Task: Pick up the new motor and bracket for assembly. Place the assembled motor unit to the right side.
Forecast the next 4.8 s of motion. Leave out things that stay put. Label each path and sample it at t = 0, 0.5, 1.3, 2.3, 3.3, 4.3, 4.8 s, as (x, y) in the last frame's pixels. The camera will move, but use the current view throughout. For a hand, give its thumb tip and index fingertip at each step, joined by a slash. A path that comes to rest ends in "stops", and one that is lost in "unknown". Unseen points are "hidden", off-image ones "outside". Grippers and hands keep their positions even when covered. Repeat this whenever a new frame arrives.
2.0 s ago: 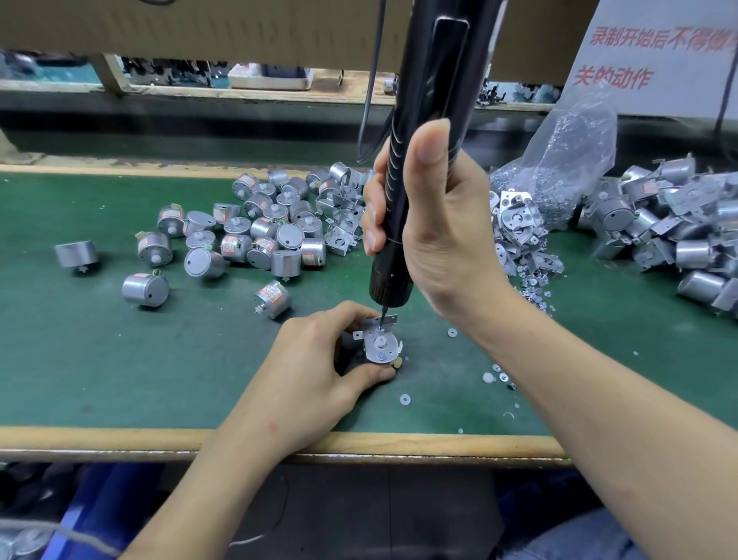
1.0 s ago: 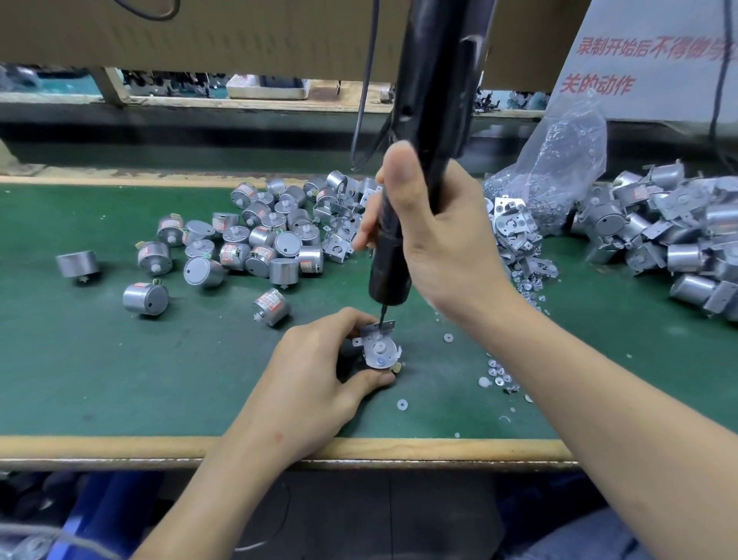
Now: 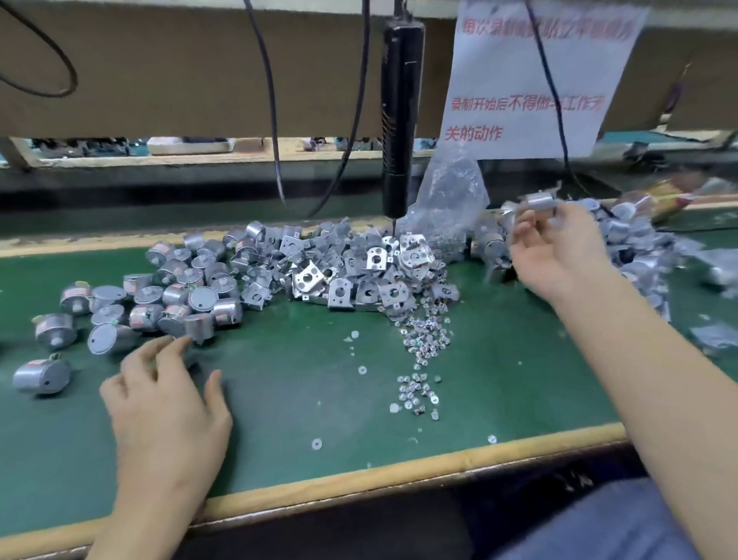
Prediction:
black electric screwdriver: (400, 115) (400, 115) (340, 150) (413, 186) (414, 192) (412, 182) (387, 200)
small silver motor: (177, 366) (193, 362) (259, 374) stops
left hand: (211, 381)/(180, 346) (192, 378)/(195, 344) (272, 400)/(273, 358) (275, 393)/(276, 361) stops
right hand: (530, 211)/(532, 207) (520, 123)/(464, 159) (313, 203)/(308, 175) (421, 139)/(382, 196) (418, 142)/(384, 208) (419, 143)/(376, 201) (388, 169)/(349, 224)

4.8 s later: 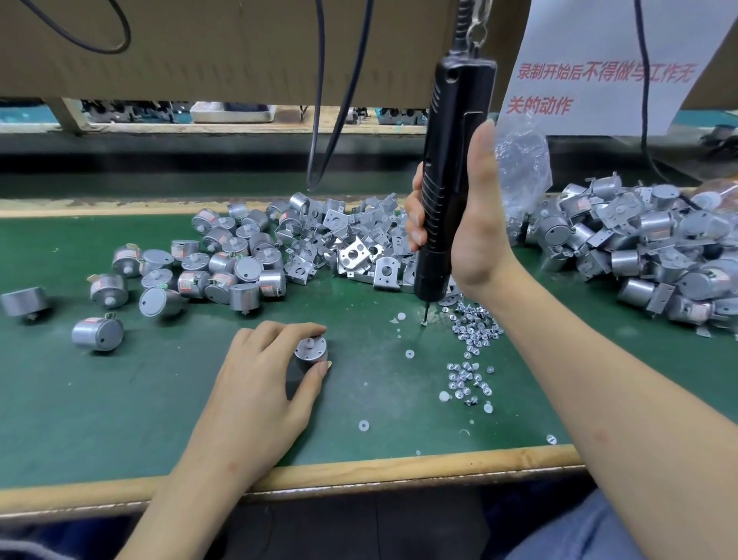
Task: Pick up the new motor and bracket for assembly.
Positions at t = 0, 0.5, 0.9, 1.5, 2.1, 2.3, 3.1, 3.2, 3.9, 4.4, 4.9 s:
black electric screwdriver: (452, 173) (447, 176) (464, 160) (450, 163) (427, 164) (423, 162) (384, 158) (381, 159) (353, 181) (340, 186) (295, 184)
small silver motor: (310, 352) (321, 353) (330, 361) stops
metal mounting bracket: hidden hidden hidden (377, 267) (320, 320) (316, 330) (321, 344) (320, 345) (323, 354) stops
left hand: (322, 370)/(324, 337) (331, 372)/(330, 337) (367, 297)/(356, 267) (387, 267)/(383, 270) (312, 315)/(307, 320) (304, 331)/(301, 338) (326, 365)/(316, 355) (328, 365)/(317, 350) (325, 373)/(323, 341) (325, 374)/(325, 330) (340, 373)/(329, 354)
right hand: (480, 131)/(414, 196) (478, 132)/(412, 195) (505, 104)/(422, 176) (486, 106)/(409, 181) (456, 109)/(388, 186) (451, 93)/(382, 184) (425, 94)/(344, 176) (422, 92)/(340, 176) (396, 124)/(310, 207) (367, 108)/(300, 219) (298, 149)/(271, 241)

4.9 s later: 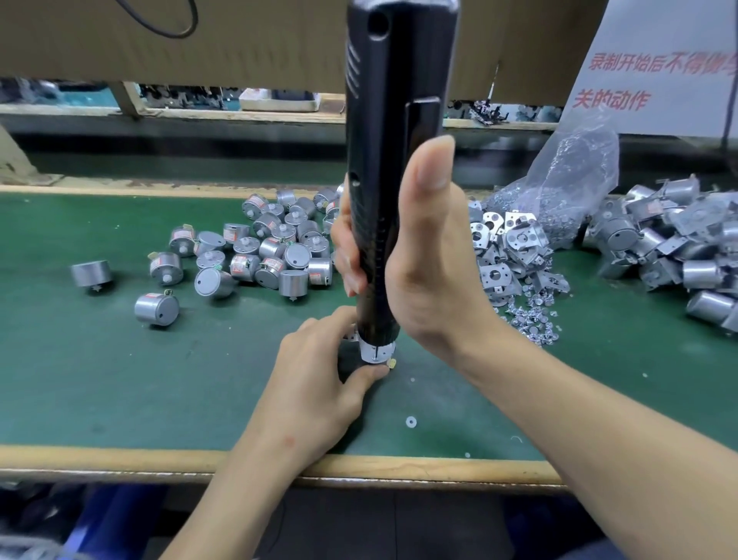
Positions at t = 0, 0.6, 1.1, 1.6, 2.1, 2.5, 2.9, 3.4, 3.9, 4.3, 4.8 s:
black electric screwdriver: (386, 167) (470, 148) (554, 158) (551, 171) (546, 164) (544, 165) (544, 168) (517, 147) (443, 142) (432, 145) (411, 143)
left hand: (388, 367)/(382, 347) (386, 369)/(384, 324) (375, 350)/(384, 324) (381, 351)/(386, 321) (390, 372)/(385, 321) (390, 372)/(385, 319) (389, 372)/(381, 319) (396, 377)/(388, 334) (398, 381)/(394, 340) (398, 378)/(388, 330) (396, 377)/(386, 329)
right hand: (420, 126)/(342, 228) (545, 99)/(413, 179) (614, 102)/(507, 173) (608, 115)/(508, 184) (604, 109)/(506, 181) (605, 108)/(502, 182) (600, 112)/(502, 187) (588, 88)/(464, 172) (468, 118)/(396, 162) (452, 115)/(380, 158) (407, 139)/(383, 183)

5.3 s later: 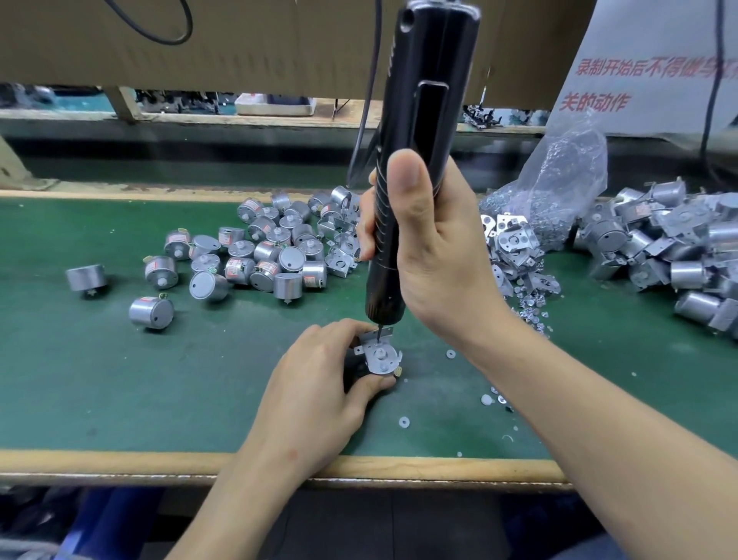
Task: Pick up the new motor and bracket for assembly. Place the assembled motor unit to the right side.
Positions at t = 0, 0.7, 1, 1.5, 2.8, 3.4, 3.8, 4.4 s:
black electric screwdriver: (406, 156) (450, 90) (450, 90) (450, 90) (474, 112) (472, 112) (495, 101) (533, 97)
small silver motor: (381, 360) (373, 352) (380, 310) hidden hidden hidden hidden hidden
metal mounting bracket: (379, 352) (373, 343) (373, 296) hidden hidden hidden hidden hidden
pile of silver motors: (251, 249) (251, 249) (251, 249) (251, 249) (251, 249) (258, 270) (278, 272) (269, 302)
small silver motor: (151, 313) (151, 313) (151, 313) (151, 313) (163, 338) (110, 376) stops
left hand: (394, 373)/(382, 331) (388, 367)/(378, 326) (369, 343)/(342, 291) (374, 352)/(365, 329) (196, 239)/(156, 215) (219, 232)/(193, 265) (325, 209)/(304, 200) (322, 256)/(311, 266)
right hand: (399, 149)/(384, 187) (363, 245)/(395, 286) (364, 299)/(370, 320) outside (413, 155)/(424, 156) (420, 151)/(429, 153) (436, 141)/(444, 151) (477, 72)/(487, 80)

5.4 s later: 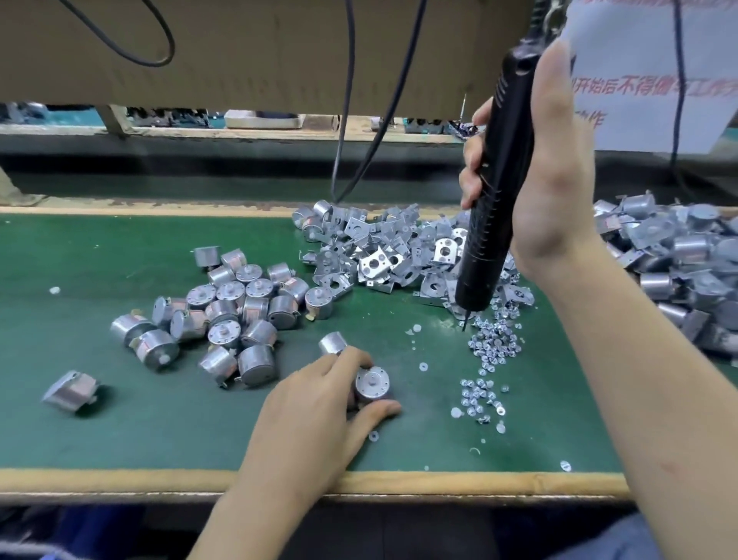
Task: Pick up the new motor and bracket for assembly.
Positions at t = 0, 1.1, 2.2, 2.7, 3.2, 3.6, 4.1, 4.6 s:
black electric screwdriver: (502, 179) (499, 189) (492, 191) (505, 176) (538, 163) (514, 168) (500, 169) (491, 169)
pile of metal brackets: (398, 254) (398, 254) (398, 254) (398, 254) (423, 259) (414, 271) (415, 273) (415, 264)
left hand: (408, 406)/(373, 377) (386, 404)/(370, 386) (393, 404)/(365, 388) (392, 304)/(364, 284) (453, 252)/(434, 219) (418, 279)/(395, 255) (420, 307)/(415, 272) (422, 295)/(437, 272)
right hand: (543, 61)/(473, 132) (540, 92)/(470, 152) (531, 101)/(464, 154) (552, 76)/(481, 132) (598, 47)/(518, 111) (570, 50)/(489, 119) (553, 53)/(477, 122) (545, 53)/(468, 121)

